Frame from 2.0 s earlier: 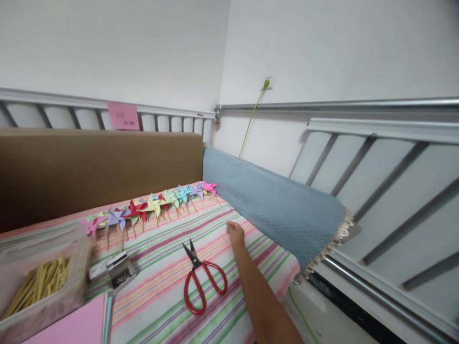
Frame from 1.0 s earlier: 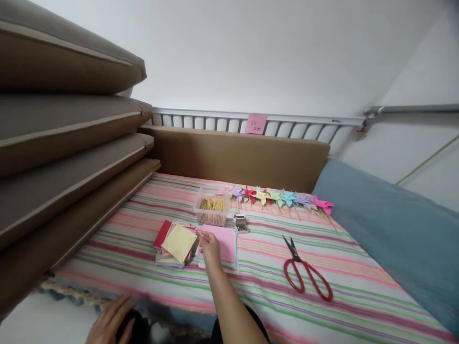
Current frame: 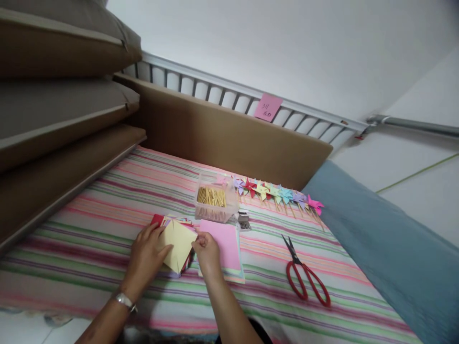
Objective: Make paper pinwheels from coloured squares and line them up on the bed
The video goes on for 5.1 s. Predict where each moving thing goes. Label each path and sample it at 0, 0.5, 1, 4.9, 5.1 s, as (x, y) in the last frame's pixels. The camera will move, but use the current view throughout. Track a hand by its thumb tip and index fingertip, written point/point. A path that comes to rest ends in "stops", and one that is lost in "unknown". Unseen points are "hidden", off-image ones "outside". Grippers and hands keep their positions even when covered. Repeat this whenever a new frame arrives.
yellow paper square: (177, 245) (175, 247) (177, 247) (143, 222) (147, 224)
red-handled scissors: (301, 268) (301, 268) (301, 268) (187, 277) (187, 277)
left hand: (168, 242)/(165, 228) (166, 240)/(164, 228) (167, 241)/(169, 233) (140, 222)/(146, 220) (143, 223)/(150, 221)
right hand: (194, 242)/(194, 234) (195, 242)/(194, 237) (193, 243)/(194, 236) (164, 285)/(167, 281) (163, 283)/(168, 280)

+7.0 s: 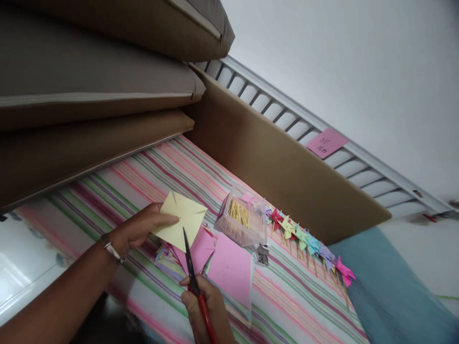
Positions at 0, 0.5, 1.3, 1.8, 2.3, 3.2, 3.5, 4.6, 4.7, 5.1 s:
yellow paper square: (181, 220) (179, 220) (194, 215) (198, 226) (172, 197) (171, 196) (174, 198) (175, 199) (172, 197) (176, 201)
red-handled scissors: (196, 288) (195, 285) (227, 249) (232, 242) (195, 265) (190, 264) (191, 263) (190, 261) (187, 260) (215, 247)
left hand: (182, 220)/(188, 216) (181, 221)/(188, 218) (198, 217)/(200, 209) (202, 224)/(199, 215) (175, 199)/(172, 194) (174, 198)/(172, 192) (177, 198)/(175, 192) (178, 199)/(176, 193) (175, 197)/(172, 191) (179, 202)/(178, 193)
right hand: (181, 293)/(180, 287) (181, 292)/(181, 286) (214, 240)/(223, 227) (220, 237)/(227, 225) (186, 261)/(178, 263) (180, 262)/(175, 262) (175, 261)/(171, 258) (178, 263)/(173, 262) (178, 269)/(173, 265) (196, 252)/(203, 231)

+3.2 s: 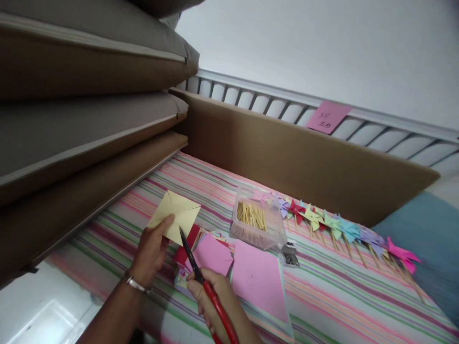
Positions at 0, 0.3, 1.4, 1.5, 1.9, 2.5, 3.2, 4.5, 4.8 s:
yellow paper square: (174, 216) (177, 217) (178, 218) (175, 216) (179, 220) (217, 239) (180, 222) (180, 219) (179, 218)
red-handled scissors: (203, 282) (205, 281) (204, 279) (202, 278) (224, 258) (249, 253) (215, 273) (203, 284) (203, 283)
left hand: (177, 217)/(175, 211) (179, 217)/(177, 211) (180, 217)/(178, 211) (176, 216)/(175, 210) (181, 220)/(179, 211) (203, 234)/(207, 233) (184, 220)/(180, 216) stops
right hand: (191, 282)/(188, 283) (188, 281)/(185, 279) (191, 284)/(188, 283) (194, 290)/(189, 286) (205, 268)/(211, 244) (232, 255)/(234, 233) (211, 266)/(203, 256) (190, 282)/(188, 278) (187, 283)/(187, 279)

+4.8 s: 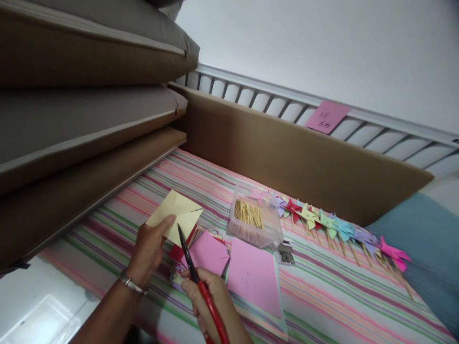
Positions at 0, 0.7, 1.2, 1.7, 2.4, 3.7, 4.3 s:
yellow paper square: (175, 216) (174, 216) (162, 211) (207, 239) (205, 246) (180, 217) (179, 217)
red-handled scissors: (198, 281) (198, 281) (215, 274) (233, 267) (234, 258) (198, 286) (199, 282)
left hand: (177, 216)/(176, 211) (176, 215)/(174, 210) (166, 211)/(163, 207) (209, 238)/(209, 225) (205, 244)/(205, 242) (183, 219)/(180, 211) (183, 218)/(180, 215)
right hand: (182, 281)/(182, 277) (180, 280)/(180, 280) (206, 281)/(199, 264) (216, 258)/(227, 238) (221, 262)/(222, 234) (188, 276)/(182, 285) (184, 276)/(182, 278)

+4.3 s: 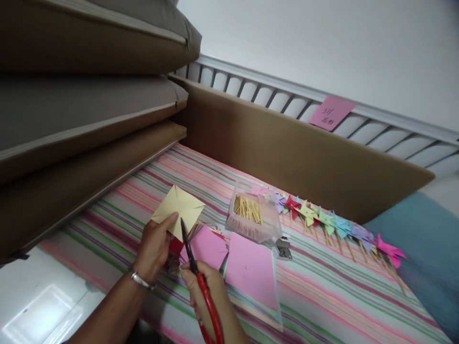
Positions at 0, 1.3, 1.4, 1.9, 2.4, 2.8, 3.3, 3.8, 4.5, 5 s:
yellow paper square: (179, 211) (207, 311) (211, 327) hidden hidden hidden hidden hidden hidden hidden
red-handled scissors: (197, 274) outside (337, 328) stops
right hand: (182, 268)/(180, 270) outside outside/(347, 336) unknown

